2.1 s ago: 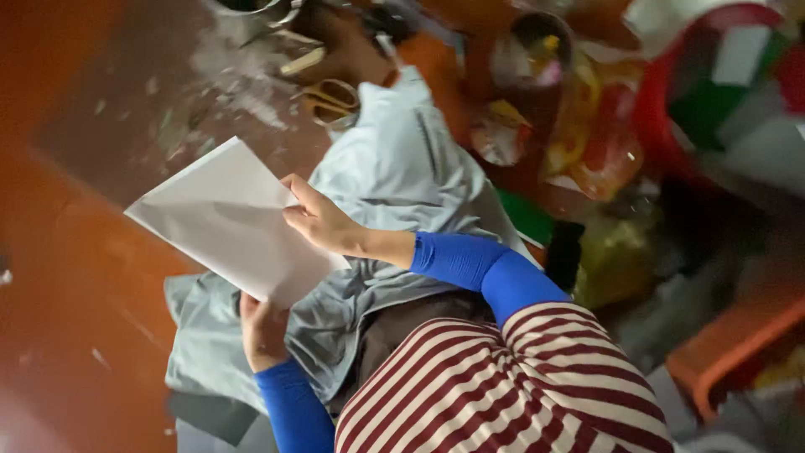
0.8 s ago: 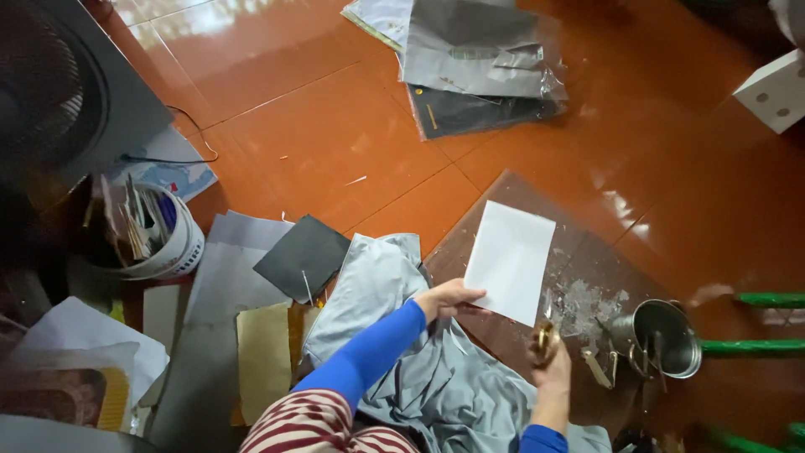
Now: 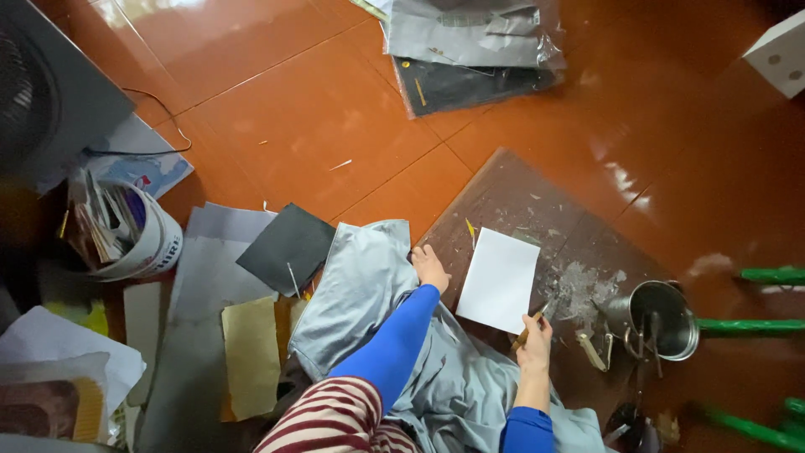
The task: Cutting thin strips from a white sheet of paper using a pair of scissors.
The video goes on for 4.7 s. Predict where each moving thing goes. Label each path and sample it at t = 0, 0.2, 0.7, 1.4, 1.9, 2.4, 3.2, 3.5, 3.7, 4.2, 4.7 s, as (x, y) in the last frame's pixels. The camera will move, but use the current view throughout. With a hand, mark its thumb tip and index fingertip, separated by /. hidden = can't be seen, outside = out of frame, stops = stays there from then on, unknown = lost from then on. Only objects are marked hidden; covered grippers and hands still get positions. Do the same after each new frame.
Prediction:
folded white paper sheet: (498, 279) (498, 279) (498, 279) (484, 256) (498, 265) (478, 260) (489, 207) (469, 193) (455, 178) (443, 141) (454, 153)
gold-handled scissors: (531, 325) (537, 320) (534, 318) (535, 306) (541, 312) (544, 312) (535, 281) (537, 278) (523, 276) (516, 290) (501, 290)
left hand: (450, 274)/(428, 248) (442, 267)/(420, 234) (449, 257)/(449, 252) (465, 267)/(470, 251) (469, 281)/(472, 266) (436, 199)/(462, 196) (455, 247)/(459, 244) (441, 238)/(446, 234) (433, 227)/(437, 224) (422, 204)/(426, 194) (430, 210)/(433, 200)
right hand: (526, 314)/(538, 310) (528, 313)/(536, 306) (527, 307)/(538, 303) (507, 320)/(535, 308) (518, 286)/(514, 283) (502, 273)/(499, 273) (519, 298)/(532, 297) (525, 296)/(543, 290) (515, 281)/(531, 275) (500, 297)/(487, 275) (465, 295)/(463, 263)

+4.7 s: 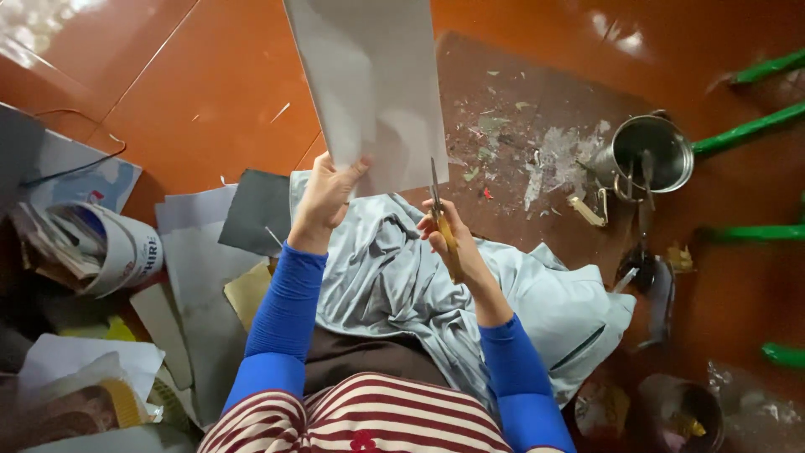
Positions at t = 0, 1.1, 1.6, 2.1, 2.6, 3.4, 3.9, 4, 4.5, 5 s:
folded white paper sheet: (371, 88) (396, 99) (421, 120) (432, 164) (436, 173) (428, 181) (390, 156) (390, 153) (407, 170) (400, 180)
gold-handled scissors: (439, 216) (436, 211) (442, 207) (451, 208) (460, 203) (464, 181) (478, 212) (471, 225) (464, 249) (453, 247)
bunch of thin white paper strips: hidden hidden hidden hidden hidden hidden (469, 178) (480, 168) (500, 204) (500, 204)
left hand: (368, 158)/(371, 146) (382, 169)/(385, 157) (391, 177)/(397, 172) (401, 204)/(408, 200) (411, 217)/(417, 211) (407, 223)/(412, 220) (390, 200)/(390, 189) (391, 200)/(390, 189) (413, 199)/(412, 189) (416, 206)/(412, 193)
right hand: (428, 235)/(427, 205) (425, 214)/(422, 211) (441, 208)/(432, 209) (449, 202)/(440, 206) (461, 193)/(451, 191) (461, 170)/(455, 182) (474, 205)/(469, 215) (472, 213)/(462, 232) (445, 248)/(459, 242) (449, 268)/(456, 237)

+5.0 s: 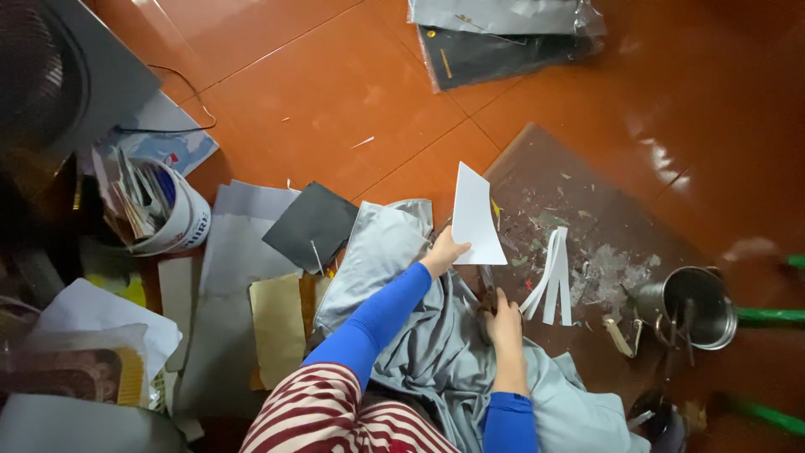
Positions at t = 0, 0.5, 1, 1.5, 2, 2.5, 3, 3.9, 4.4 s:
folded white paper sheet: (475, 218) (476, 222) (467, 227) (489, 203) stops
bunch of thin white paper strips: (553, 274) (553, 274) (553, 274) (553, 274) (553, 274) (553, 274) (553, 274) (561, 196) (522, 215)
left hand: (472, 244)/(471, 231) (475, 247)/(464, 219) (465, 246)/(461, 228) (469, 251)/(465, 241) (468, 248)/(462, 240) (480, 248)/(481, 249) (478, 241)/(482, 240) (476, 237)/(481, 238) (490, 235)/(497, 227)
right hand: (485, 311)/(500, 285) (487, 308)/(505, 288) (489, 300)/(504, 284) (489, 300)/(503, 284) (490, 300)/(504, 284) (493, 301)/(506, 286) (515, 284)/(521, 265) (556, 203)/(573, 193) (520, 224)/(523, 222)

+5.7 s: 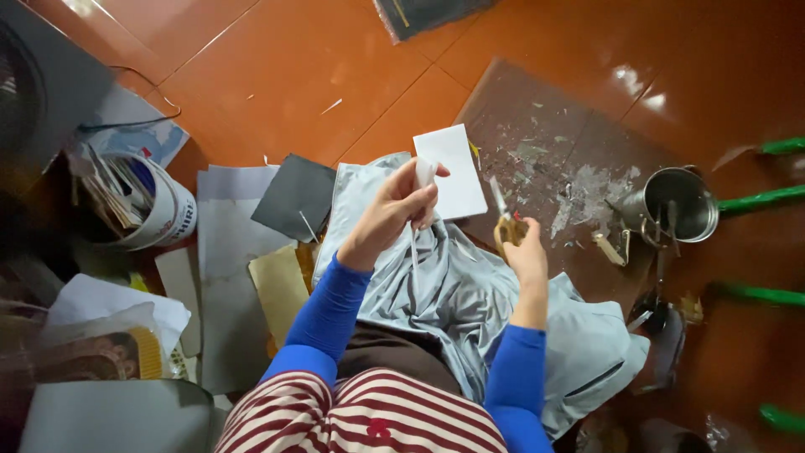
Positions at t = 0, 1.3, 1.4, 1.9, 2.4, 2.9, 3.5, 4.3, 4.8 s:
gold-handled scissors: (507, 220) (475, 253) (475, 254) (476, 253) (475, 254) (473, 245) (471, 251) (475, 264) (474, 262)
bunch of thin white paper strips: (421, 189) (442, 185) (441, 186) (443, 188) (450, 193) (458, 214) (457, 221) (443, 197) (443, 197)
left hand: (433, 185)/(444, 172) (436, 166)/(460, 182) (436, 167)/(458, 183) (434, 168)/(459, 185) (443, 181)/(456, 196) (461, 211)/(451, 225) (459, 212)/(447, 224) (453, 197)/(466, 192) (450, 200)/(471, 192)
right hand: (503, 241)/(527, 218) (502, 293)/(456, 245) (503, 293)/(454, 246) (503, 290)/(456, 245) (508, 290)/(454, 246) (506, 269)/(452, 248) (517, 281)/(446, 256) (503, 299)/(451, 261) (493, 289)/(448, 257)

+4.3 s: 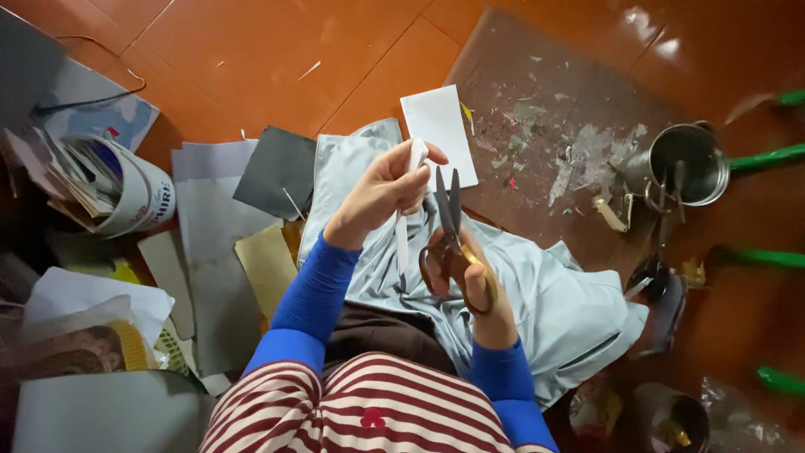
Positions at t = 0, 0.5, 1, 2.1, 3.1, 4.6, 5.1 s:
gold-handled scissors: (453, 239) (448, 236) (447, 238) (447, 236) (442, 232) (511, 209) (500, 218)
bunch of thin white paper strips: (414, 170) (413, 171) (412, 171) (413, 166) (407, 166) (469, 226) (438, 198)
left hand: (427, 170)/(442, 163) (423, 173)/(447, 163) (422, 174)/(443, 161) (415, 166)/(445, 158) (406, 154)/(443, 153) (454, 232)/(484, 204) (437, 188)/(448, 184)
right hand: (482, 273)/(432, 238) (467, 263)/(426, 233) (462, 261)/(424, 236) (461, 254)/(423, 232) (462, 259)/(421, 237) (483, 218)/(495, 199) (493, 238)/(481, 207)

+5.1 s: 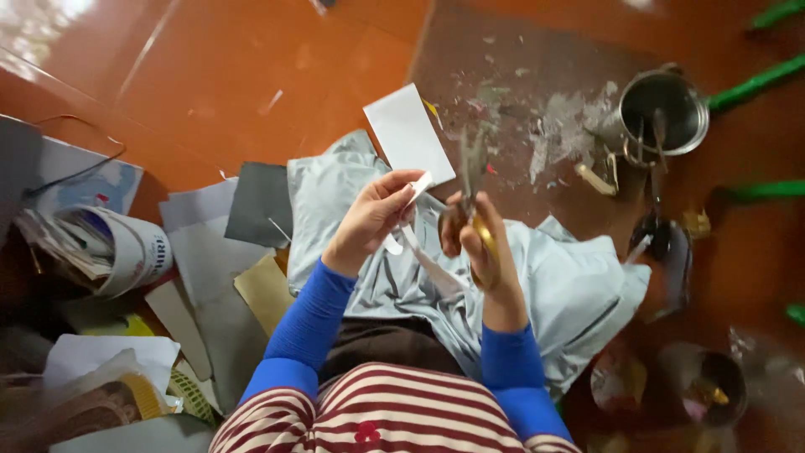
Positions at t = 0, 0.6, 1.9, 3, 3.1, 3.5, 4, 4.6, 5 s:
gold-handled scissors: (473, 208) (431, 226) (433, 226) (425, 228) (428, 227) (429, 223) (471, 210) (489, 197) (487, 197)
bunch of thin white paper strips: (415, 199) (393, 166) (396, 169) (393, 168) (397, 169) (392, 162) (421, 186) (446, 208) (445, 209)
left hand: (412, 189)/(423, 184) (384, 164)/(392, 143) (385, 167)/(391, 149) (383, 172)/(388, 153) (385, 175)/(390, 158) (381, 168)/(388, 154) (407, 182)/(420, 173) (437, 209)/(443, 207) (441, 213)/(444, 210)
right hand: (467, 229)/(454, 200) (446, 251)/(416, 222) (448, 248)/(416, 224) (443, 247)/(411, 231) (448, 244)/(410, 232) (460, 237)/(412, 229) (438, 233)/(443, 205) (448, 213)/(474, 183) (447, 212)/(473, 183)

